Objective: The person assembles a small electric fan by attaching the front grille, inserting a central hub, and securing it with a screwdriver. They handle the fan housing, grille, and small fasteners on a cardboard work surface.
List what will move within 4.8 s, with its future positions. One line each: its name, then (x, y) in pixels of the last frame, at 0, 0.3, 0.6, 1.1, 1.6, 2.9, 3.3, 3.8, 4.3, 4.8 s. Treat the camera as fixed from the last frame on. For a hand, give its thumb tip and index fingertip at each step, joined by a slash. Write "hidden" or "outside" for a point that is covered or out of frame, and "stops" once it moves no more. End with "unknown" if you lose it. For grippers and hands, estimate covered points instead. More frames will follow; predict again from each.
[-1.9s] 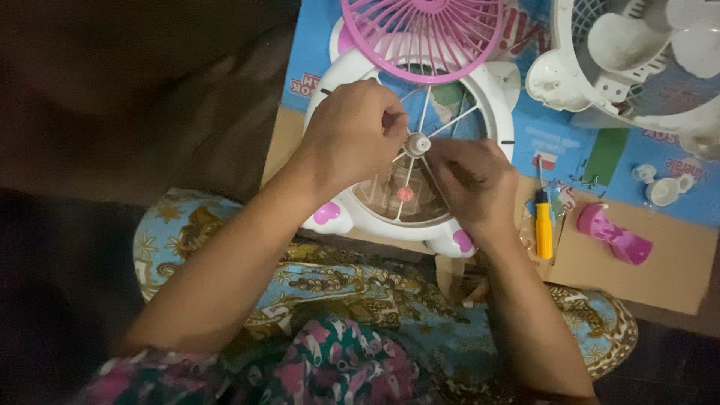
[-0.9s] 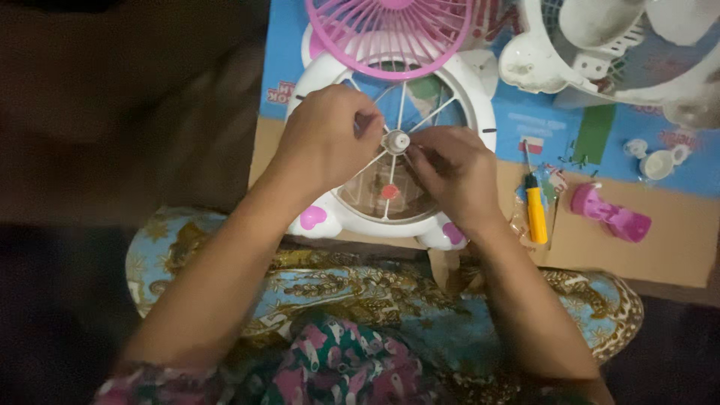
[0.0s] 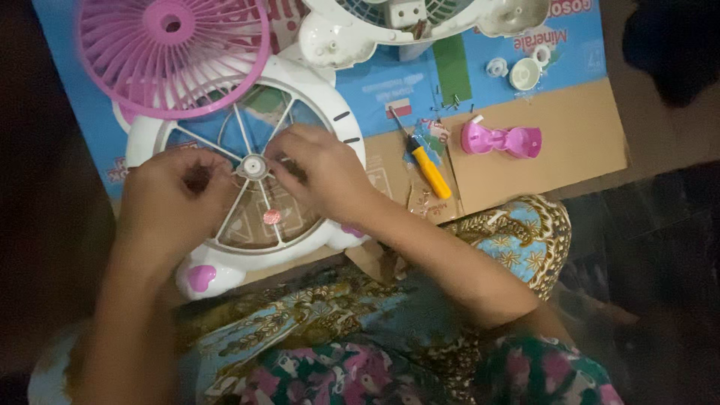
left hand: (231, 175)/(223, 167) (224, 167)/(222, 165) (224, 165)/(218, 160) (223, 167)/(217, 160) (226, 175)/(222, 169) (214, 177)/(215, 162) (230, 181)/(234, 170) (238, 183)/(234, 172) (225, 175)/(219, 161) (230, 174)/(224, 170)
right hand: (272, 170)/(275, 158) (273, 172)/(274, 158) (274, 172)/(275, 158) (272, 173)/(272, 160) (270, 172)/(269, 159) (280, 174)/(273, 158) (278, 175)/(272, 161) (274, 177)/(270, 162) (270, 176)/(264, 163) (421, 157)/(427, 149)

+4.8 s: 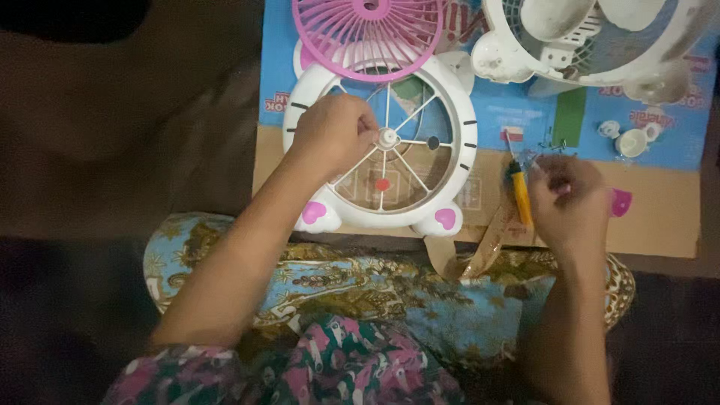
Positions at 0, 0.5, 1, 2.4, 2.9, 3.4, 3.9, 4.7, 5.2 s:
yellow-handled screwdriver: (519, 185) (516, 174) (429, 143) (407, 126) (406, 111) (401, 119) (409, 109) (415, 114) (405, 122)
left hand: (374, 137)/(369, 133) (376, 137)/(370, 129) (367, 136)/(370, 129) (375, 118)/(380, 107) (402, 133)/(407, 101) (402, 125)/(404, 107) (400, 141)/(410, 106) (410, 137)/(419, 106) (408, 139)/(408, 107)
right hand: (535, 169)/(540, 164) (518, 190)/(533, 185) (444, 161)/(441, 133) (405, 116)/(447, 122) (412, 121)/(414, 88) (392, 106)/(439, 104) (394, 117)/(412, 100) (419, 121)/(425, 110) (401, 111)/(442, 114)

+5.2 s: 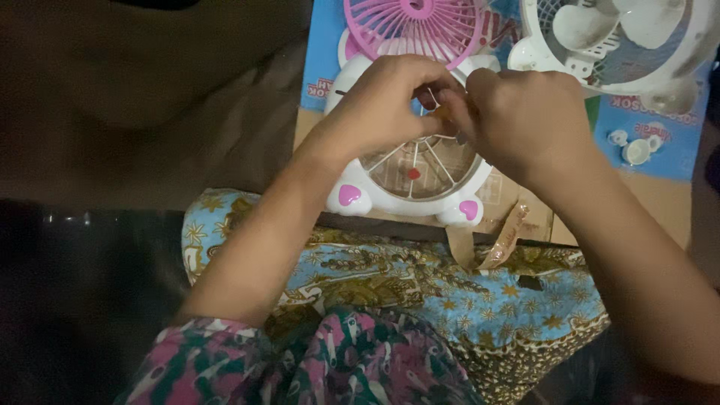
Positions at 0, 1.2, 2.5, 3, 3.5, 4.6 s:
yellow-handled screwdriver: (444, 113) (444, 122) (444, 118) (453, 110) (457, 105) (451, 106)
left hand: (448, 129)/(452, 98) (449, 143)/(449, 120) (441, 135)/(448, 117) (444, 123)/(452, 97) (437, 125)/(445, 109) (433, 126)/(451, 109)
right hand: (444, 100)/(483, 107) (449, 102)/(475, 119) (446, 95)/(472, 115) (459, 115)/(461, 106) (438, 105)/(468, 112) (441, 112)/(467, 113)

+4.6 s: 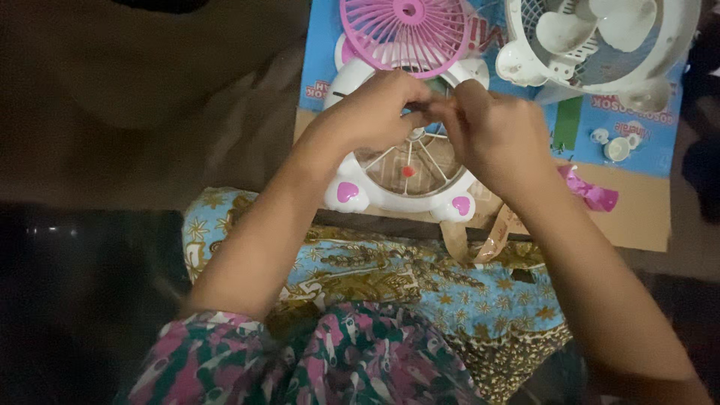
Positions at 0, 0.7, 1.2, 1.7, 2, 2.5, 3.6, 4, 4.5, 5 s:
yellow-handled screwdriver: (446, 104) (482, 103) (492, 115) (486, 117) (480, 113) (484, 109) (485, 112) (496, 111) (487, 114) (488, 114)
left hand: (428, 124)/(445, 107) (429, 133)/(442, 102) (421, 132)/(433, 118) (422, 131)/(432, 120) (421, 131)/(430, 122) (457, 137)/(469, 118) (464, 130)/(474, 119) (474, 132)/(483, 108) (465, 129)/(493, 105) (472, 138)/(488, 114)
right hand: (436, 109)/(461, 110) (485, 93)/(507, 94) (497, 108)/(515, 103) (489, 111)/(508, 100) (473, 112)/(497, 106) (459, 105)/(490, 114) (494, 119)/(495, 102) (482, 110)/(508, 117) (489, 115)/(508, 109) (483, 126)/(510, 107)

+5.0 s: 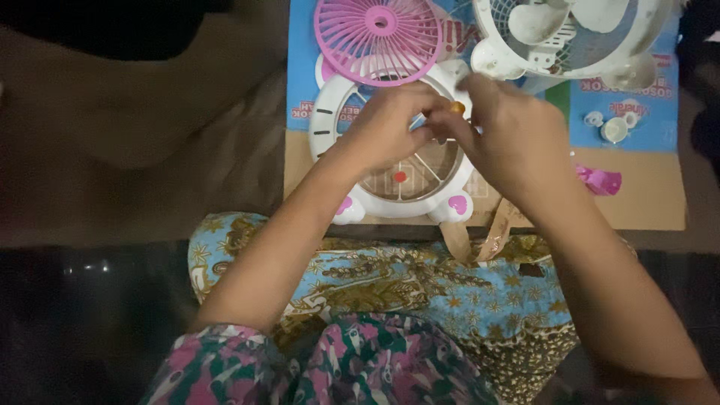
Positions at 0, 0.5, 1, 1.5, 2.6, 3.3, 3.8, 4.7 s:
yellow-handled screwdriver: (450, 111) (439, 117) (441, 115) (437, 123) (437, 126) (431, 127) stops
left hand: (439, 135)/(451, 111) (430, 135)/(441, 106) (438, 131)/(440, 115) (420, 139)/(432, 102) (382, 142)/(389, 132) (371, 144)/(368, 134) stops
right hand: (444, 123)/(468, 102) (433, 114)/(461, 120) (450, 122)/(446, 111) (442, 107)/(474, 118) (437, 116)/(471, 124) (428, 128)/(446, 114) (431, 119)/(465, 134) (427, 126)/(448, 116)

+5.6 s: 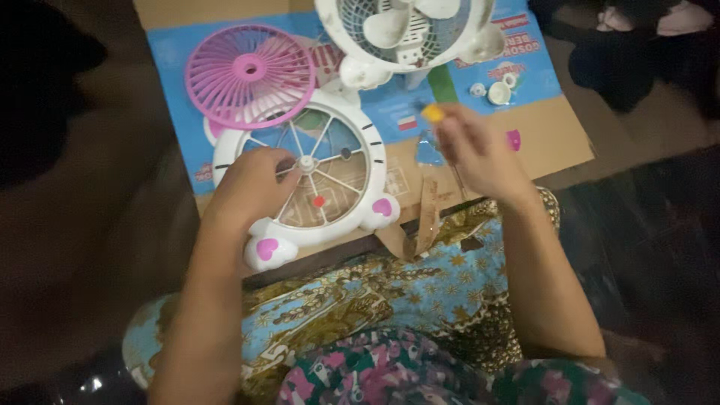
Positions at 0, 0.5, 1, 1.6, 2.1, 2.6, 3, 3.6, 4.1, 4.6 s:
yellow-handled screwdriver: (431, 113) (553, 66) (534, 77) (514, 81) (530, 82) (366, 149) (294, 156) (296, 153) (306, 154) (532, 79)
small white plastic cap: (510, 80) (510, 80) (510, 80) hidden hidden (336, 143) (282, 165) (279, 163) (281, 164) (296, 162)
left hand: (300, 172)/(292, 162) (303, 170)/(294, 152) (291, 161)/(284, 140) (293, 162)/(287, 143) (288, 165)/(283, 148) (251, 156)/(245, 142) (259, 169)/(252, 164) (270, 175)/(271, 157) (277, 176)/(271, 163) (280, 167)/(273, 142)
right hand: (444, 124)/(432, 117) (531, 66)/(526, 76) (515, 78)/(531, 82) (503, 86)/(509, 84) (520, 78)/(531, 79) (343, 157)/(346, 128) (285, 177)/(277, 152) (284, 179)/(285, 152) (294, 171)/(292, 146) (510, 78)/(512, 82)

